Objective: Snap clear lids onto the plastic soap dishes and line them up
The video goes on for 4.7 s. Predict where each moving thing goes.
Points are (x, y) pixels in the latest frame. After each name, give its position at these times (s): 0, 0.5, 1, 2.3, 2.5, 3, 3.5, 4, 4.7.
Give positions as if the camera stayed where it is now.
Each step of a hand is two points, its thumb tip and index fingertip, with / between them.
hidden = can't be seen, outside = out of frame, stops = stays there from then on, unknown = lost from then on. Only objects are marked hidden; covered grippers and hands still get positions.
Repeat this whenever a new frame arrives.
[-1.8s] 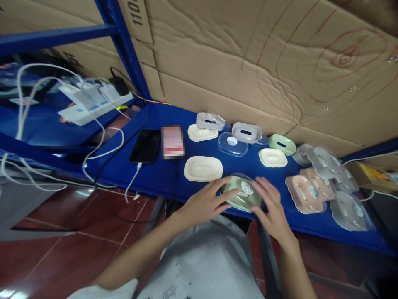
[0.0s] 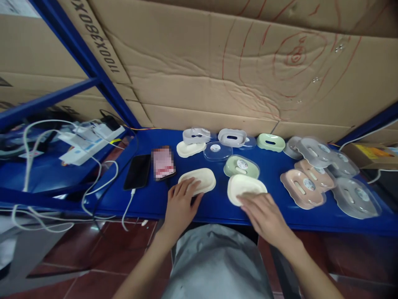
cream soap dish base: (246, 190) (234, 198) (225, 201) (228, 212) (225, 212) hidden hidden hidden hidden
lavender slotted soap tray: (232, 137) (231, 138) (252, 189) (228, 197) (226, 197) (226, 197) (224, 192) (224, 191) (226, 194)
clear lid with sticker: (217, 151) (217, 151) (217, 151) (217, 151) (203, 158) (229, 194) (223, 190) (223, 188) (225, 191)
cream soap dish base: (197, 181) (186, 181) stops
left hand: (201, 193)/(202, 183) (216, 213)/(222, 201) (219, 217)/(223, 201) (219, 212)/(219, 200) (219, 212)/(218, 201) (219, 213)/(221, 193) (217, 210)/(218, 190) (215, 207)/(215, 187) (215, 207)/(217, 189)
right hand: (247, 207)/(236, 196) (242, 149)/(235, 146) (275, 185)/(268, 183) (221, 176)/(214, 170) (204, 165)/(206, 166) (240, 214)/(245, 218) (238, 206)/(228, 191) (236, 204)/(226, 190) (253, 198)/(245, 185)

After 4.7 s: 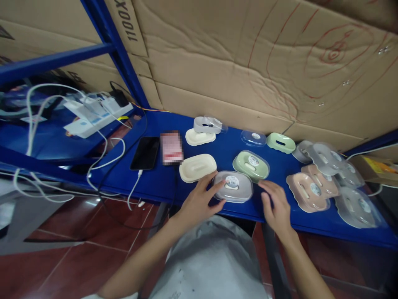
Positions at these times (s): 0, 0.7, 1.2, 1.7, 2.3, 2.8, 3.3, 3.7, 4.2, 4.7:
lavender slotted soap tray: (233, 187) (235, 158) (232, 151) stops
clear lid with sticker: (233, 184) (236, 155) (232, 147) stops
cream soap dish base: (198, 168) (198, 168) (198, 168) (223, 185) (225, 190) (221, 192) (220, 190) (220, 192) hidden hidden
green slotted soap tray: (280, 143) (280, 143) (280, 143) (277, 140) (228, 178) (224, 177) (222, 175) (223, 177) stops
clear lid with sticker: (254, 138) (257, 146) (262, 151) (259, 151) (259, 151) (259, 149) (259, 158) stops
left hand: (222, 198)/(227, 181) (229, 171)/(233, 157) (229, 171)/(229, 150) (220, 197)/(228, 185) (216, 195)/(222, 180) (216, 192)/(218, 181) (215, 189)/(218, 181) (215, 190)/(219, 181) stops
right hand: (261, 195)/(256, 181) (259, 155)/(258, 147) (269, 161)/(264, 150) (279, 147)/(278, 143) (227, 196)/(217, 184) (256, 166)/(250, 154) (238, 190)/(233, 174) (234, 193)/(227, 181) (234, 196)/(226, 184) (240, 191)/(234, 179)

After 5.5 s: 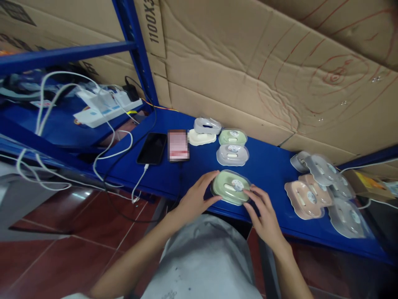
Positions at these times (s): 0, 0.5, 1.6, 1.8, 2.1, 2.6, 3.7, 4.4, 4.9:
green slotted soap tray: (231, 188) (230, 187) (274, 158) stops
clear lid with sticker: (234, 186) (232, 185) (276, 156) stops
cream soap dish base: (201, 138) (201, 138) (210, 170) (224, 174) (225, 175) (235, 169) (236, 170) hidden hidden
lavender slotted soap tray: (207, 126) (207, 126) (207, 126) (207, 126) (210, 128) (217, 146) (235, 159) (234, 163) (236, 156)
clear lid with sticker: hidden hidden hidden hidden hidden (209, 126) (209, 126) (207, 139) (235, 164)
left hand: (220, 196)/(220, 173) (219, 197)/(221, 180) (209, 187)/(221, 182) (212, 191)/(228, 191) (206, 143)/(214, 138) (212, 152)/(215, 151) (230, 176)/(230, 177) (213, 145)/(216, 139) (236, 171)/(234, 167)
right hand: (249, 204)/(246, 191) (240, 203)/(240, 187) (237, 187)/(233, 174) (243, 171)/(239, 163) (230, 185)/(225, 174) (240, 174)/(241, 158) (248, 176)/(240, 177) (244, 179)/(240, 175) (247, 180)/(240, 171)

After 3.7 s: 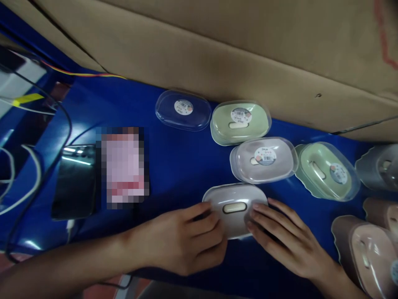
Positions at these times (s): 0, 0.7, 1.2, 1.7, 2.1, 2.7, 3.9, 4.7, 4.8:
lavender slotted soap tray: (235, 209) (234, 210) (235, 214) (237, 212) (237, 213) (236, 214) (199, 196) (173, 133) (175, 131)
clear lid with sticker: (183, 110) (183, 143) (235, 219) (239, 212) (239, 213) (239, 217) (198, 193) (175, 128) (175, 126)
left hand: (221, 247)/(223, 242) (191, 164)/(197, 147) (233, 251)/(230, 238) (215, 241)/(227, 241) (217, 247)/(229, 243) (215, 246)/(220, 249) (206, 248)/(224, 220) (183, 151)/(186, 125) (181, 148)/(184, 123)
right hand: (262, 234)/(246, 229) (253, 233)/(247, 228) (260, 234)/(244, 231) (259, 229)/(247, 222) (263, 228)/(247, 225) (268, 234)/(250, 231) (260, 233)/(245, 210) (304, 202)/(276, 185) (310, 203)/(284, 195)

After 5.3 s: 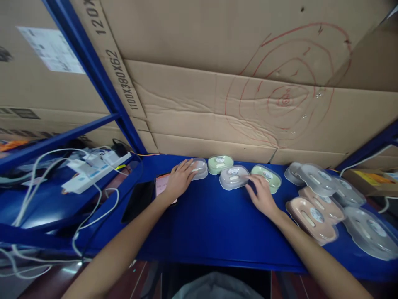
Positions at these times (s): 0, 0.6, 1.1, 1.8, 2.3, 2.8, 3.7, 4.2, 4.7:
clear lid with sticker: (220, 162) (220, 162) (220, 162) (220, 162) (220, 162) (239, 157) stops
cream soap dish base: hidden (237, 186) (231, 186) (234, 202) (228, 199) (230, 206) stops
lavender slotted soap tray: (234, 178) (237, 180) (232, 180) (235, 195) (228, 193) stops
clear lid with sticker: (234, 174) (236, 175) (234, 172) (236, 180) (244, 180) stops
cream soap dish base: hidden hidden (202, 184) (193, 186) stops
left hand: (195, 173)/(197, 164) (198, 177)/(198, 172) (198, 178)/(201, 174) (215, 189)/(224, 187) (211, 191)/(215, 189) (219, 209)/(218, 207) (217, 203)/(212, 201) (212, 196)/(212, 197) (211, 191)/(212, 192)
right hand: (246, 184)/(245, 180) (238, 182)/(237, 173) (234, 180)/(232, 173) (230, 173)/(229, 179) (224, 171)/(219, 159) (224, 176)/(220, 168) (219, 173)/(219, 169) stops

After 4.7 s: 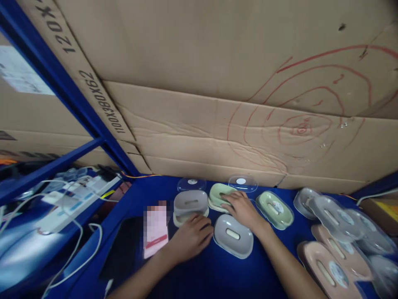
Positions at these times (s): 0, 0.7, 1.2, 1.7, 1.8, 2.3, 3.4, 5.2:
clear lid with sticker: (249, 215) (249, 215) (249, 215) (254, 217) (254, 218) (244, 234) stops
green slotted soap tray: (275, 209) (268, 201) (268, 202) (259, 216) (258, 216) (256, 205) (260, 206) (260, 206)
clear lid with sticker: (277, 206) (271, 201) (280, 198) stops
large gray lidded soap dish: (336, 218) (336, 218) (336, 218) (336, 218) (336, 218) (336, 218) (331, 207) (309, 200)
left hand: (211, 230)/(213, 232) (203, 218)/(204, 220) (219, 245)/(226, 238) (218, 244)/(222, 242) (217, 243)/(221, 240) (216, 240)/(220, 238) stops
right hand: (222, 204)/(219, 196) (269, 210)/(274, 197) (266, 212)/(266, 203) (265, 211)/(259, 206) (268, 216)/(261, 206) (260, 225)/(251, 210) (323, 215)/(338, 195) (296, 198)/(308, 189)

